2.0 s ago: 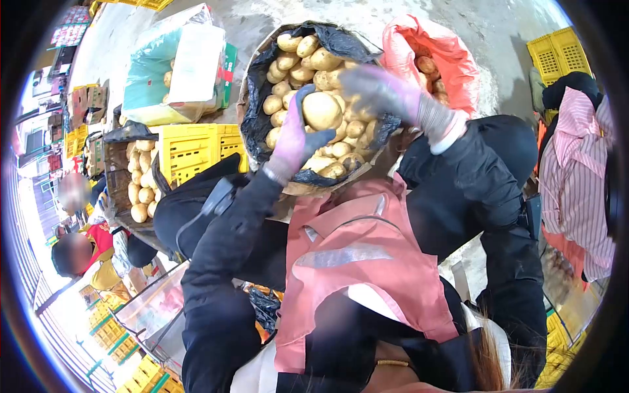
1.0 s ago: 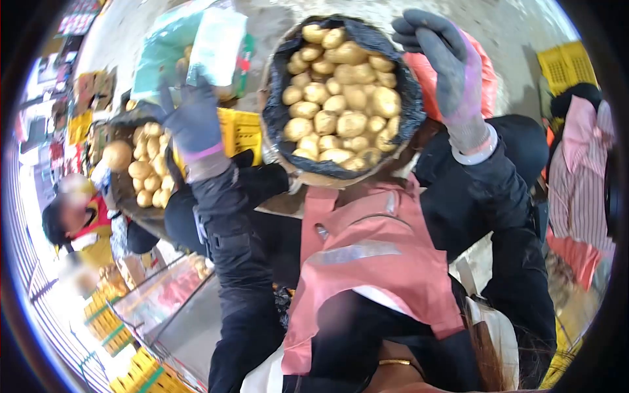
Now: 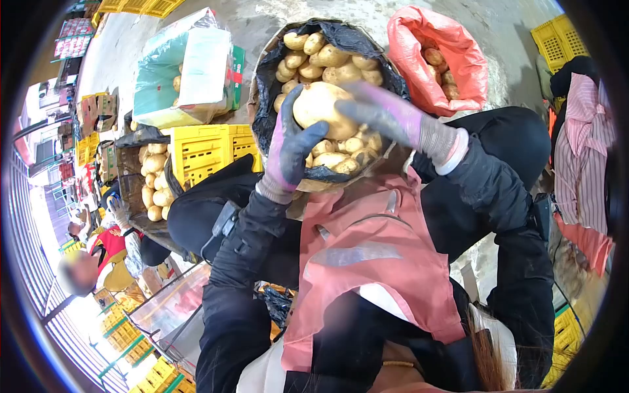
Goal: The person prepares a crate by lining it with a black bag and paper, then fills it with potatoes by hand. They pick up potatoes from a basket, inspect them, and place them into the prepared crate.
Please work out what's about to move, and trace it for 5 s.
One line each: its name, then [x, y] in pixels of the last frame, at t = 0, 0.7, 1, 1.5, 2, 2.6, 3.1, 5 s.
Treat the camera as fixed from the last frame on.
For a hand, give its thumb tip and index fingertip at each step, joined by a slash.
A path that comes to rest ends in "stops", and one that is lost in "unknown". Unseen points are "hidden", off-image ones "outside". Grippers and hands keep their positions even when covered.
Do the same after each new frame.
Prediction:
large oval potato: [324, 110] [315, 132] [316, 129] [332, 132] [436, 74] [437, 84] [437, 91] [437, 91]
oval yellow potato: hidden hidden hidden hidden hidden hidden [324, 139] [318, 165]
left hand: [328, 129]/[308, 89] [273, 133]/[287, 116] [274, 128]/[289, 113] [312, 136]/[310, 113] [443, 85]/[438, 76] [347, 133]/[343, 113] [337, 163]/[311, 123] [288, 161]/[293, 143]
right hand: [341, 107]/[338, 92] [320, 155]/[305, 110] [320, 152]/[307, 107] [335, 159]/[322, 112] [440, 64]/[450, 65] [373, 80]/[374, 69] [345, 123]/[332, 123] [324, 152]/[302, 161]

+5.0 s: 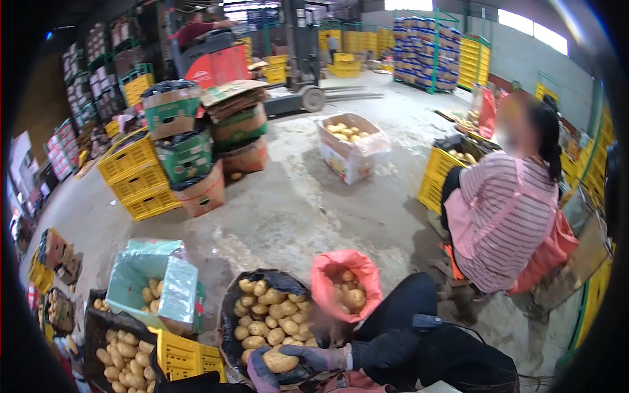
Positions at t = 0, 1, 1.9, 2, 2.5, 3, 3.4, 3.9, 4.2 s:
oval yellow potato: [280, 360] [276, 353] [134, 344] hidden hidden hidden hidden hidden hidden
oblong yellow potato: hidden hidden [245, 350] [247, 351] [254, 352] [270, 348] [131, 337] hidden hidden
left hand: [261, 357]/[261, 349] [258, 352]/[255, 343] [198, 335]/[198, 327] [250, 347]/[244, 342] [269, 365]/[256, 350] [272, 354]/[260, 337] [164, 343]/[164, 332] [293, 375]/[294, 363] [294, 377]/[291, 367]
right hand: [282, 350]/[268, 360] [280, 339]/[272, 352] [294, 296]/[284, 296] [292, 299]/[282, 300] [295, 311]/[286, 314] [281, 350]/[270, 335] [281, 315]/[274, 312] [290, 322]/[282, 319] [287, 326]/[278, 322]

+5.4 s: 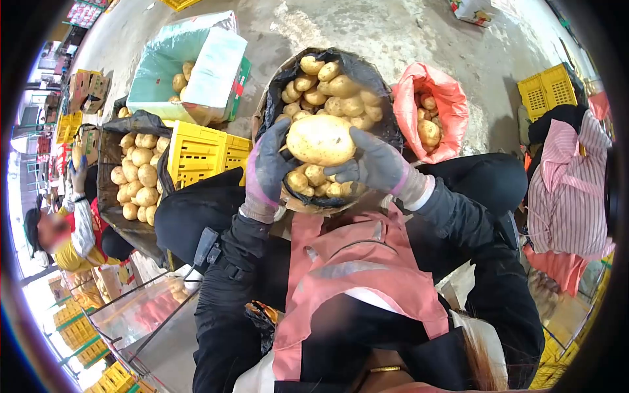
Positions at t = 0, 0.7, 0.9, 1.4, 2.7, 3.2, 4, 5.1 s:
large pale yellow potato: [321, 140] [331, 141] [330, 142] [260, 99] hidden hidden hidden hidden
round pale yellow potato: hidden hidden hidden hidden hidden hidden [328, 171] [285, 146]
left hand: [291, 140]/[292, 122] [305, 155]/[306, 119] [293, 146]/[298, 119] [225, 98]/[249, 87] [232, 148]/[248, 134] [330, 163]/[321, 141] [330, 178]/[325, 158] [258, 137]/[294, 136]
right hand: [358, 130]/[329, 133] [353, 165]/[343, 117] [350, 168]/[348, 112] [363, 131]/[356, 107] [358, 134]/[343, 124] [370, 124]/[352, 117] [366, 121]/[354, 124] [390, 95]/[386, 84]

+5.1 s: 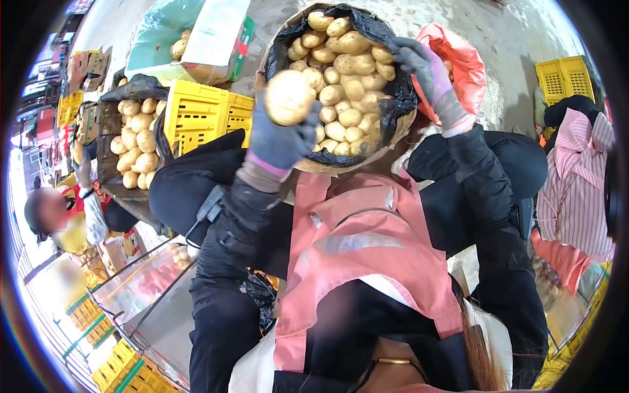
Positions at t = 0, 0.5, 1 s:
smooth yellow potato: hidden [314, 132] [342, 121]
left hand: [260, 87]/[300, 86] [315, 145]/[312, 129] [346, 133]/[335, 95]
right hand: [406, 50]/[401, 40] [401, 54]/[391, 46] [358, 109]/[338, 109]

